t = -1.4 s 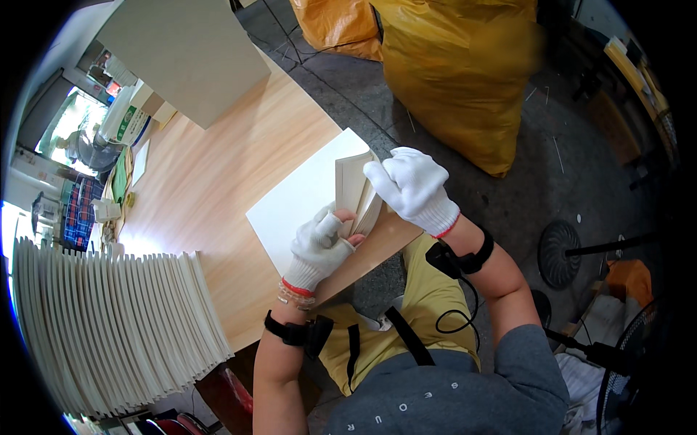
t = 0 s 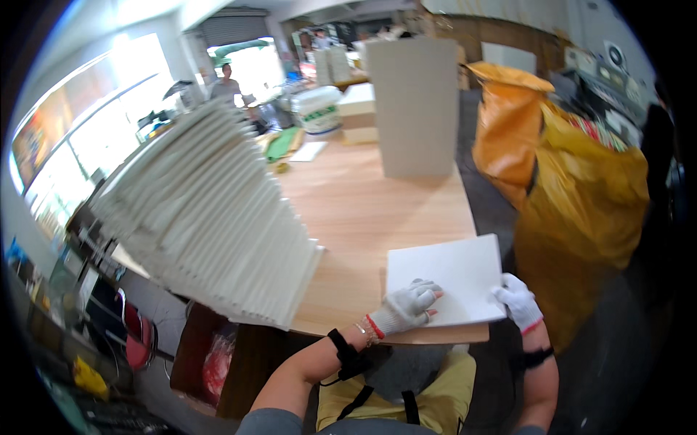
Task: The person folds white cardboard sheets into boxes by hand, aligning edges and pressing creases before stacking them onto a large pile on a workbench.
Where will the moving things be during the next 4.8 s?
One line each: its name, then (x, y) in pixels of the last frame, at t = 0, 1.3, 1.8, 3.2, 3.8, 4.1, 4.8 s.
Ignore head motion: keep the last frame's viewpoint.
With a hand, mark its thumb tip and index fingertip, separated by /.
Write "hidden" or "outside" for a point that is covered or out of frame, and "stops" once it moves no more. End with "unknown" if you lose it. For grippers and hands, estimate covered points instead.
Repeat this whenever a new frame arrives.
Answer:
bundle of white cardboard sheets: (444, 281) (176, 144) (137, 162) stops
thin batch of white cardboard sheets: hidden (390, 264) (390, 264) (390, 264) (442, 294) (439, 298) (502, 54)
staggered pile of white sheet bundles: (212, 223) (212, 223) (212, 223) (213, 223) (177, 226) stops
left hand: (432, 314)/(437, 295) (110, 219)/(112, 190) (163, 302)/(157, 294) (225, 311)/(237, 304) (286, 339)/(298, 342) (338, 309)/(347, 313) (312, 75)/(315, 79)
right hand: (494, 292)/(490, 285) (222, 85)/(221, 85) (323, 153)/(320, 161) (278, 265)/(278, 269) (485, 285)/(497, 283) (479, 314)/(490, 314) (555, 68)/(552, 77)

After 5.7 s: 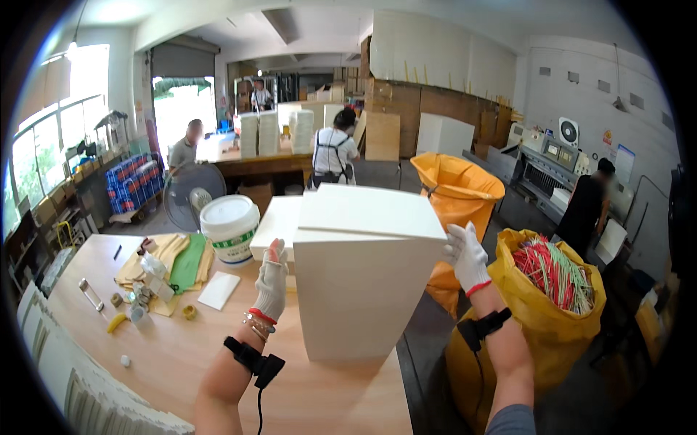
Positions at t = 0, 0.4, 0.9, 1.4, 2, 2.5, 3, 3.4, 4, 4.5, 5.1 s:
thin batch of white cardboard sheets: (370, 211) (370, 211) (370, 211) (370, 211) (370, 211) (370, 211) (469, 382) (449, 383) hidden hidden hidden
tall squared stack of white sheets: (362, 281) (366, 284) (369, 316) (390, 393) (381, 434) outside outside outside hidden hidden hidden
left hand: (270, 249)/(280, 241) (299, 323)/(311, 321) (297, 351)/(309, 347) outside/(306, 431) outside outside/(270, 429) outside outside unknown
right hand: (462, 227)/(446, 230) (399, 355)/(393, 349) (400, 379)/(397, 373) outside outside outside unknown

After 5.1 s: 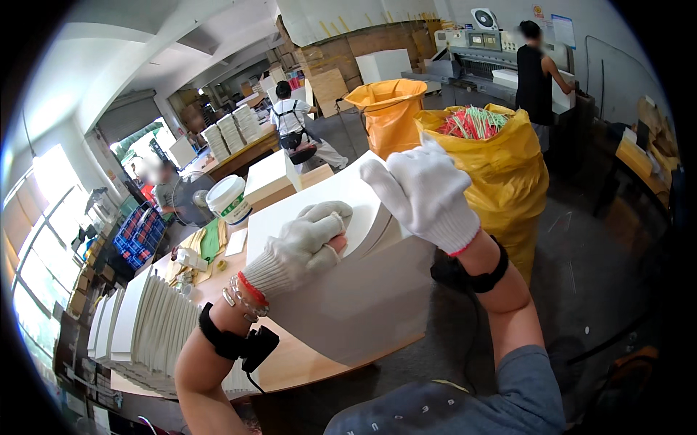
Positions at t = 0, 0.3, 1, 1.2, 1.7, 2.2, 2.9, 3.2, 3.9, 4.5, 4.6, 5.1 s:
left hand: (336, 243)/(338, 237) (348, 252)/(321, 244) (337, 236)/(331, 205) (336, 240)/(346, 210) (338, 231)/(353, 200) (341, 237)/(349, 214) (336, 236)/(352, 219) (355, 242)/(347, 220) (355, 249)/(355, 218) (346, 244)/(356, 224) (349, 253)/(355, 222) (341, 248)/(358, 228)
right hand: (379, 178)/(379, 173) (391, 169)/(390, 166) (396, 173)/(393, 165) (392, 168)/(389, 162) (392, 172)/(394, 170) (395, 173)/(396, 174) (400, 175)/(403, 177) (399, 174)/(405, 183) (402, 170)/(413, 184) (398, 175)/(412, 191) (401, 173)/(415, 191) (401, 175)/(418, 194)

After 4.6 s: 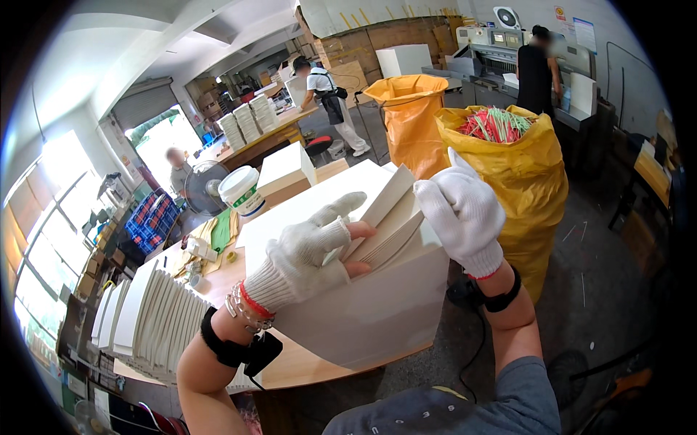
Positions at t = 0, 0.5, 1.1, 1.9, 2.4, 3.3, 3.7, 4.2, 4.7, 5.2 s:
bundle of white cardboard sheets: (325, 211) (323, 214) (322, 217) (307, 216) (253, 342) (297, 367) stops
bundle of white cardboard sheets: hidden hidden hidden hidden hidden hidden (339, 230) (340, 217) (331, 217) (328, 217)
left hand: (358, 269)/(366, 236) (350, 263)/(369, 243) (352, 257)/(352, 188) (246, 273)/(247, 244) (268, 392)/(257, 375) (236, 359)/(217, 341) (351, 264)/(353, 256) (358, 269)/(338, 263) (346, 260)/(363, 225) (361, 266)/(361, 233)
right hand: (420, 186)/(434, 207) (420, 188)/(436, 210) (432, 163)/(425, 188) (448, 179)/(425, 182) (438, 172)/(423, 180) (478, 183)/(461, 177) (442, 231)/(445, 227) (411, 193)/(410, 183) stops

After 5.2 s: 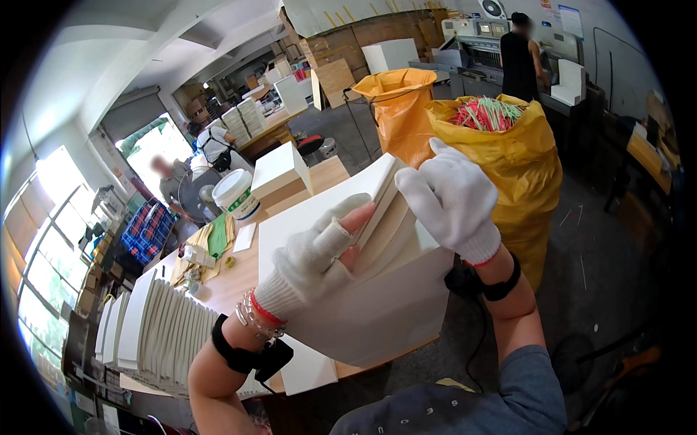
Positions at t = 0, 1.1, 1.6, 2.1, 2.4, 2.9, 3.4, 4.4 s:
left hand: (367, 260)/(365, 225) (360, 255)/(370, 237) (371, 267)/(366, 237) (354, 250)/(372, 230) (367, 265)/(376, 233) (360, 259)/(374, 238) (349, 254)/(380, 236) (373, 266)/(380, 236)
right hand: (415, 183)/(410, 173) (416, 185)/(409, 180) (417, 183)/(412, 181) (416, 188)/(411, 187) (418, 187)/(413, 184) (418, 182)/(421, 191) (447, 217)/(446, 213) (429, 191)/(426, 185)

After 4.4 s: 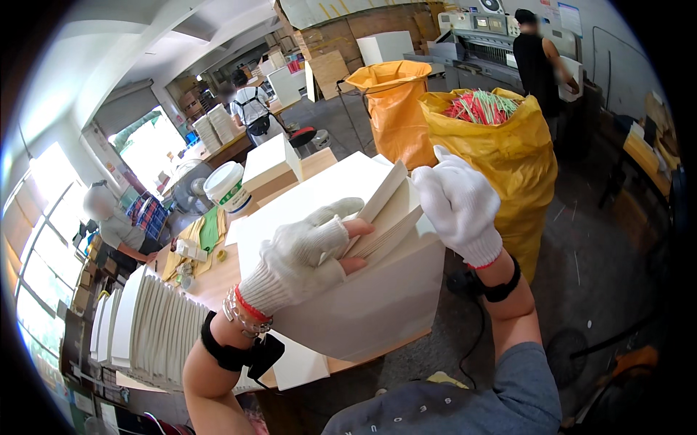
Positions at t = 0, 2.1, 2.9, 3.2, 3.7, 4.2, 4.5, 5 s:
bundle of white cardboard sheets: (318, 207) (298, 344) (295, 363) stops
left hand: (360, 262)/(367, 232) (310, 371)/(300, 370) (349, 260)/(348, 252) (348, 256)/(343, 253) (354, 258)/(349, 220) (354, 259)/(354, 225) (351, 259)/(357, 229) (358, 268)/(360, 236)
right hand: (419, 186)/(415, 179) (439, 159)/(423, 164) (435, 218)/(430, 207) (402, 189)/(396, 177) stops

